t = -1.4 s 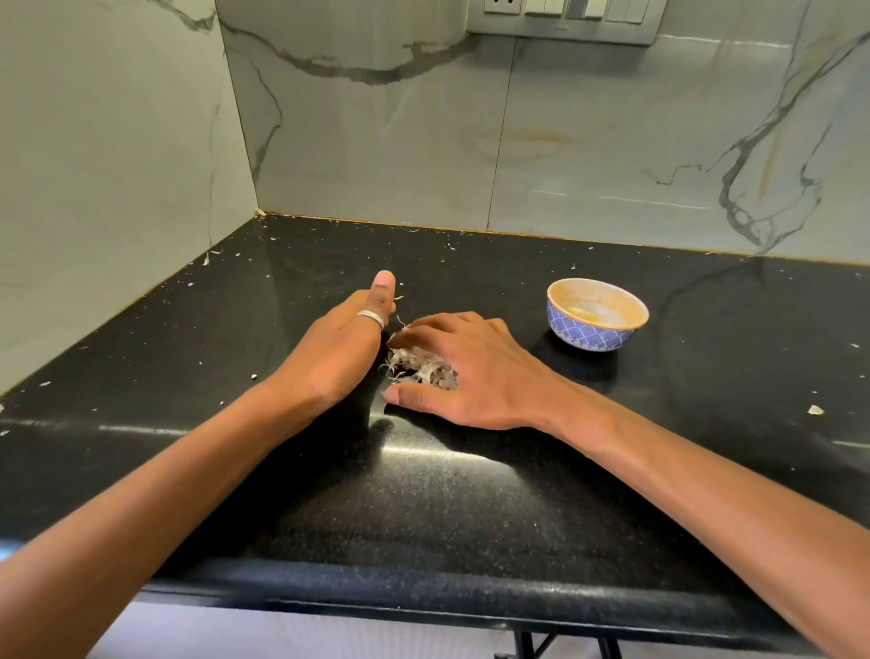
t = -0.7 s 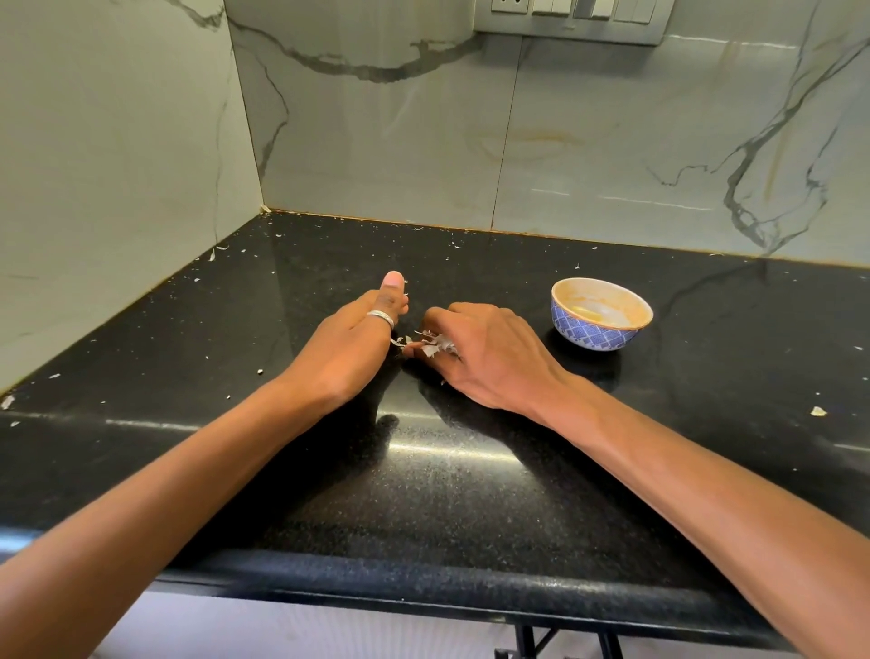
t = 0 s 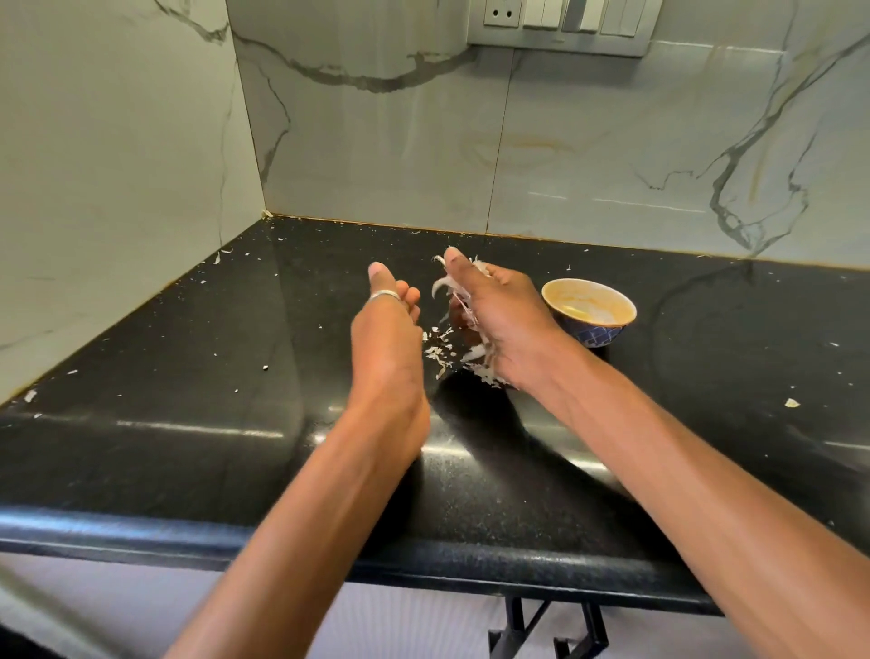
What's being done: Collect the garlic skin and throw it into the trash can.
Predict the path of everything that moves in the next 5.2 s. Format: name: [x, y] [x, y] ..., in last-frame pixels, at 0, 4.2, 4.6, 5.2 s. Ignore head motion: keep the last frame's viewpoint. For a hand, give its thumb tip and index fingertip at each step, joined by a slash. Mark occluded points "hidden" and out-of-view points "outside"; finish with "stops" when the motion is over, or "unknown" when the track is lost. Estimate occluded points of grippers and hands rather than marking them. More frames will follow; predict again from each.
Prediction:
bunch of papery garlic skins: [466, 310] [396, 340] [374, 344] [349, 346]
left hand: [381, 265]/[421, 280] [363, 301]/[377, 303] [341, 307]/[355, 308] [330, 312]/[341, 308]
right hand: [446, 251]/[444, 281] [492, 313]/[481, 339] [413, 353]/[454, 351] [398, 316]/[388, 323]

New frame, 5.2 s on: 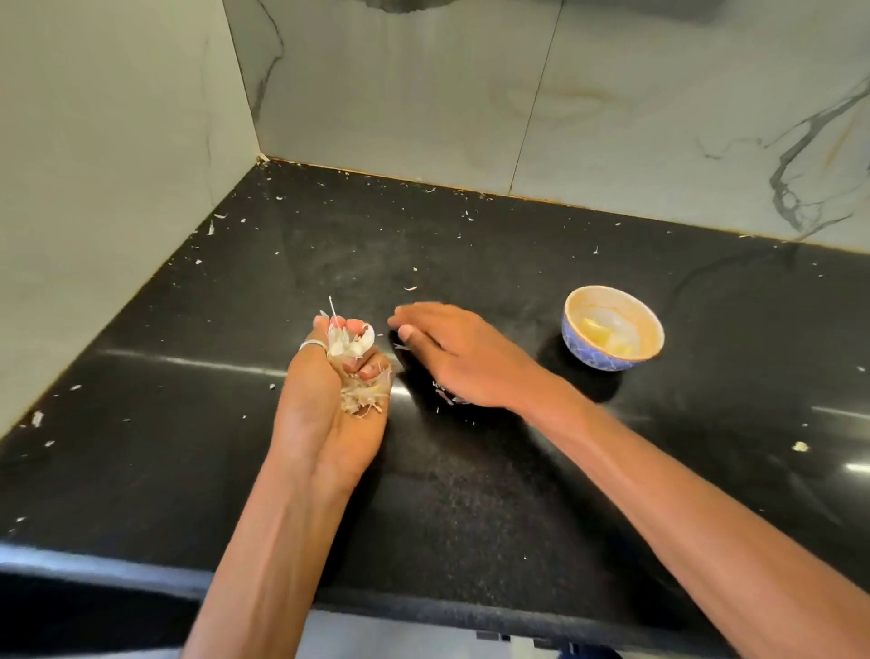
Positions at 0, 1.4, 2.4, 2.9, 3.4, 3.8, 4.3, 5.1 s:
bunch of papery garlic skins: [356, 370] [373, 375] [401, 363] [401, 358] [412, 352] [370, 336] [338, 340] [346, 334]
left hand: [335, 324]/[348, 334] [355, 325]/[371, 324] [384, 323]/[419, 318] [397, 328]/[440, 313] [382, 313]/[418, 304] [347, 302]/[373, 286] [315, 301]/[338, 284] [327, 298]/[350, 281]
right hand: [408, 329]/[397, 328] [452, 404]/[431, 393] [422, 319]/[393, 316] [410, 290]/[393, 298] [462, 252]/[450, 271] [431, 464]/[507, 422] [447, 360]/[449, 321] [434, 378]/[424, 350]

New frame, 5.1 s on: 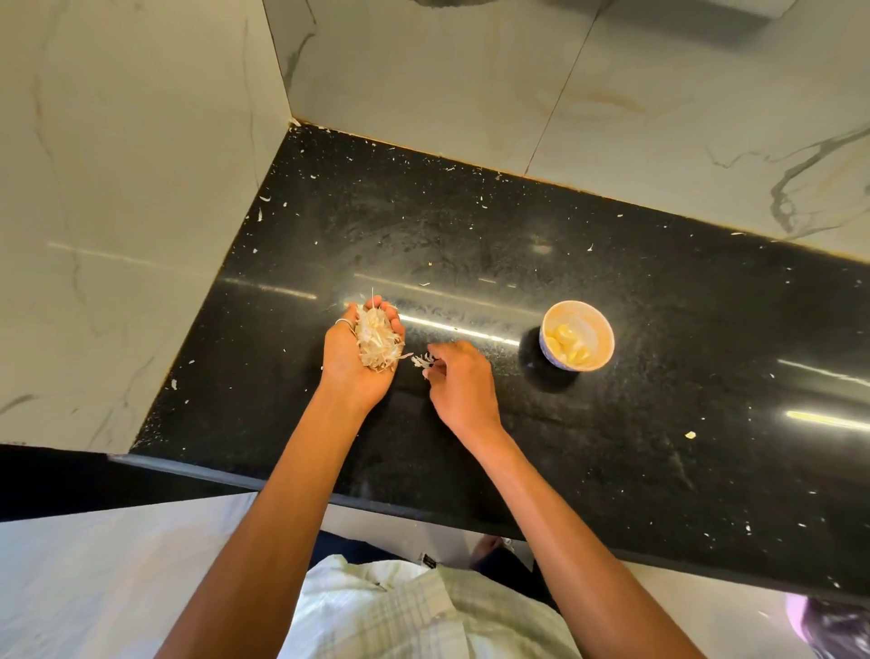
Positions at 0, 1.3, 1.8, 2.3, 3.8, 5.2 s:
bunch of papery garlic skins: [377, 338] [387, 344] [400, 344] [397, 342] [409, 350] [611, 439]
left hand: [362, 307]/[380, 301] [369, 313]/[388, 308] [389, 313]/[417, 303] [381, 307]/[397, 307] [391, 316]/[413, 314] [610, 395]/[648, 409]
right hand: [437, 369]/[432, 344] [443, 353]/[435, 346] [423, 316]/[393, 310] [464, 361]/[458, 353] [463, 337]/[452, 332] [658, 419]/[643, 401]

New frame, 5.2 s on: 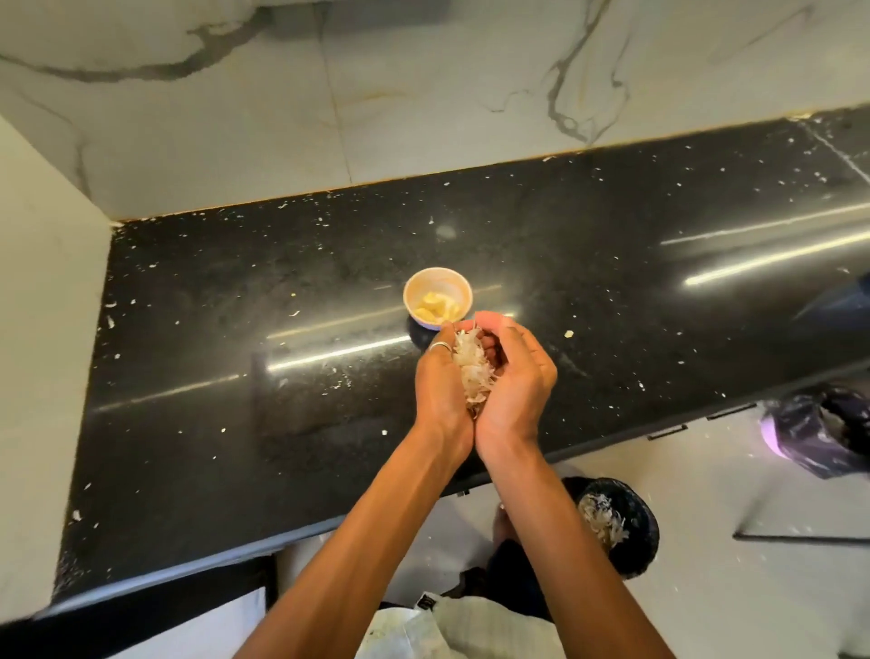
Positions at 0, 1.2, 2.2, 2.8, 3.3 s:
bunch of papery garlic skins: [473, 367] [648, 546] [628, 536] [630, 526] [641, 506]
left hand: [461, 332]/[492, 328] [649, 525]/[643, 534] [630, 528]/[624, 520] [627, 516]/[630, 515] [669, 508]/[664, 531]
right hand: [494, 332]/[476, 324] [668, 540]/[664, 534] [631, 539]/[632, 531] [644, 532]/[634, 527] [672, 515]/[649, 507]

